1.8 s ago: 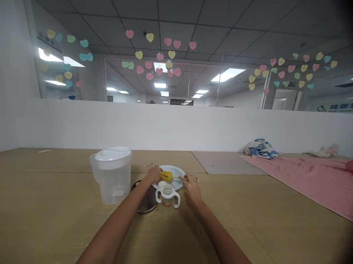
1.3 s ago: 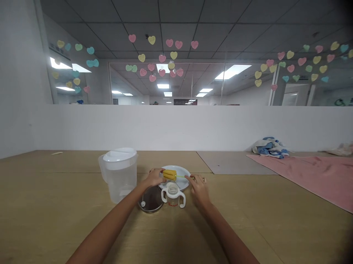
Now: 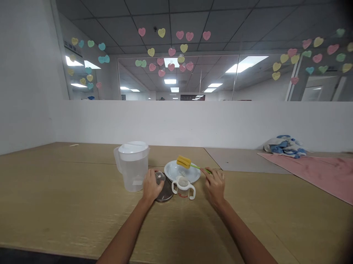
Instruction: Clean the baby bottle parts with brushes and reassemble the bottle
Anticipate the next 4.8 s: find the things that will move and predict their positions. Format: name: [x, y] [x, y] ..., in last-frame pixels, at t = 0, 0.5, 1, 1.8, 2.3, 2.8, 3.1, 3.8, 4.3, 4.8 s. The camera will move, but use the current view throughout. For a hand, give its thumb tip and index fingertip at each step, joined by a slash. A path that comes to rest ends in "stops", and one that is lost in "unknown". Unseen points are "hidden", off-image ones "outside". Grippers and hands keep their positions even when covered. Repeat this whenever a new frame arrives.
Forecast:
yellow sponge brush with green handle: [190, 164] [196, 171] [194, 173] [191, 168] [194, 167] [197, 163] [197, 163] [190, 168] [191, 171] [193, 175]
left hand: [161, 179]/[159, 172] [161, 183]/[162, 178] [161, 180]/[165, 173] [163, 181]/[167, 177] [165, 177]/[168, 175] [187, 171]/[185, 168] [188, 171]/[186, 168] [162, 173]/[163, 173] [165, 188]/[166, 185] [164, 186]/[166, 183]
right hand: [211, 177]/[201, 169] [212, 178]/[203, 172] [208, 179]/[200, 176] [208, 175]/[202, 171] [210, 175]/[204, 171] [211, 175]/[206, 172] [210, 175]/[205, 171] [208, 180]/[208, 169] [209, 178]/[205, 177] [209, 179]/[203, 177]

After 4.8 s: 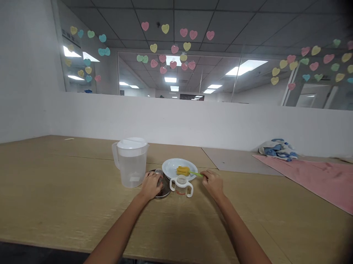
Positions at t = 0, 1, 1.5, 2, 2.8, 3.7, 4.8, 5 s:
yellow sponge brush with green handle: [190, 172] [188, 174] [183, 175] [181, 170] [181, 170] [195, 159] [200, 157] [182, 179]
baby bottle with white handles: [181, 186] [181, 186] [181, 186] [181, 186] [181, 186] [181, 186] [170, 177] [162, 172]
white screw collar: hidden hidden hidden [169, 169] [163, 169] hidden hidden [163, 187]
left hand: [161, 183]/[163, 180] [163, 178]/[163, 181] [164, 177]/[165, 174] [166, 179]/[168, 171] [164, 174]/[162, 164] [167, 181]/[166, 174] [175, 183]/[167, 168] [166, 176]/[162, 163]
right hand: [206, 177]/[199, 175] [205, 176]/[197, 174] [200, 177]/[193, 176] [198, 174]/[193, 174] [199, 174]/[195, 173] [211, 171]/[208, 168] [206, 169]/[201, 178] [196, 171]/[198, 184]

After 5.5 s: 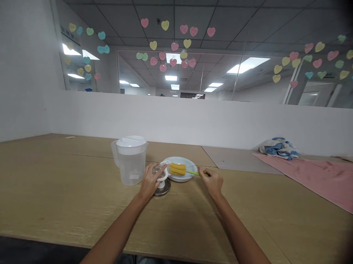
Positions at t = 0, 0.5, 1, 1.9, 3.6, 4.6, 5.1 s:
yellow sponge brush with green handle: [185, 171] [186, 174] [185, 177] [189, 174] hidden [201, 172] [201, 174]
baby bottle with white handles: [161, 172] [166, 175] [171, 178] [170, 175] hidden [180, 186] [179, 185]
left hand: [161, 175]/[166, 165] [166, 178]/[173, 172] [171, 182]/[177, 172] [171, 182]/[171, 168] unknown
right hand: [200, 167]/[203, 177] [201, 170]/[203, 178] [197, 170]/[198, 179] [210, 167]/[209, 176] unknown

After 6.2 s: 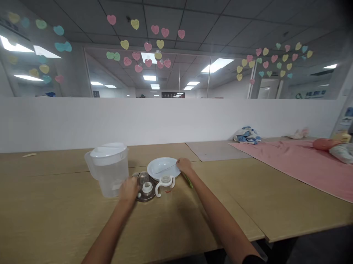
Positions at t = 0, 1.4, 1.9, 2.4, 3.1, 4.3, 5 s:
bottle straw with white weight: [139, 193] [157, 172] [157, 172] [159, 172] [159, 172] [157, 171] [160, 171]
thin wire straw brush: [167, 169] [161, 157] [158, 159] [160, 158] [159, 165] hidden [162, 152]
left hand: [138, 182]/[138, 185] [157, 174]/[161, 173] [157, 174]/[161, 174] [159, 175]/[162, 174] [160, 173]/[163, 178] stops
right hand: [179, 163]/[178, 164] [164, 146]/[160, 148] [161, 150]/[157, 154] [164, 146]/[161, 148] [163, 158]/[164, 164] [161, 168]/[160, 169] [170, 146]/[168, 149]

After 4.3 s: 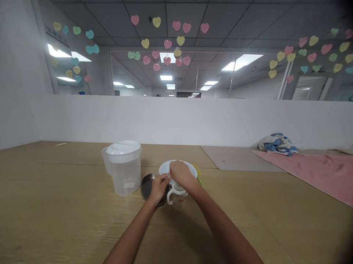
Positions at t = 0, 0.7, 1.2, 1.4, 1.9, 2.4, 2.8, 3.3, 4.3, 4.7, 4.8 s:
white screw collar: hidden hidden hidden hidden [161, 190] [161, 190] [161, 190] [159, 185] [159, 177] [155, 180] [155, 179]
bottle straw with white weight: [169, 176] [172, 176] [172, 177] [172, 176] [176, 162] [179, 176] [177, 154] [180, 175] hidden hidden hidden
thin wire straw brush: hidden [177, 156] [185, 169] [183, 170] [179, 173] [173, 176] [173, 176] [173, 176] hidden hidden hidden
left hand: [171, 177]/[173, 181] [172, 179]/[173, 183] [173, 179]/[174, 181] [174, 179]/[176, 180] [161, 179]/[163, 176] [158, 185]/[159, 183] [158, 184]/[158, 185] [157, 181]/[157, 183] [152, 179]/[152, 177] [145, 176]/[148, 177] [146, 176]/[148, 173]
right hand: [174, 172]/[173, 174] [187, 151]/[183, 154] [196, 166]/[193, 164] [183, 175]/[179, 170] [176, 166]/[173, 165] [180, 179]/[179, 180] [176, 152]/[174, 153] [174, 167]/[174, 168] [157, 186]/[154, 178] [153, 188]/[156, 183] [154, 187]/[157, 182]

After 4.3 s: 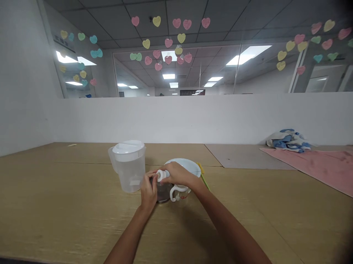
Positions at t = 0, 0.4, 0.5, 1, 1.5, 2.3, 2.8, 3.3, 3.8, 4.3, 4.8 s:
white screw collar: [163, 175] [158, 178] [159, 177] [163, 171] [161, 171] [182, 175] [179, 181] [177, 184] [179, 182] [178, 184] [178, 186]
clear silicone nipple: [156, 175] [154, 178] [154, 177] [159, 172] [161, 169] [181, 170] [180, 174] [180, 176] [178, 178] hidden hidden
left hand: [155, 177]/[156, 175] [149, 174]/[152, 175] [150, 174]/[152, 172] [158, 178]/[157, 171] [156, 177]/[155, 176] [177, 192]/[172, 193] [181, 198]/[175, 183] stops
right hand: [161, 183]/[157, 176] [157, 186]/[160, 181] [157, 184]/[160, 180] [162, 178]/[157, 168] [159, 178]/[155, 168] [180, 180]/[181, 171] [184, 186]/[177, 176] [170, 177]/[177, 181] [171, 171]/[182, 174] [173, 177]/[175, 169] [170, 182]/[176, 172]

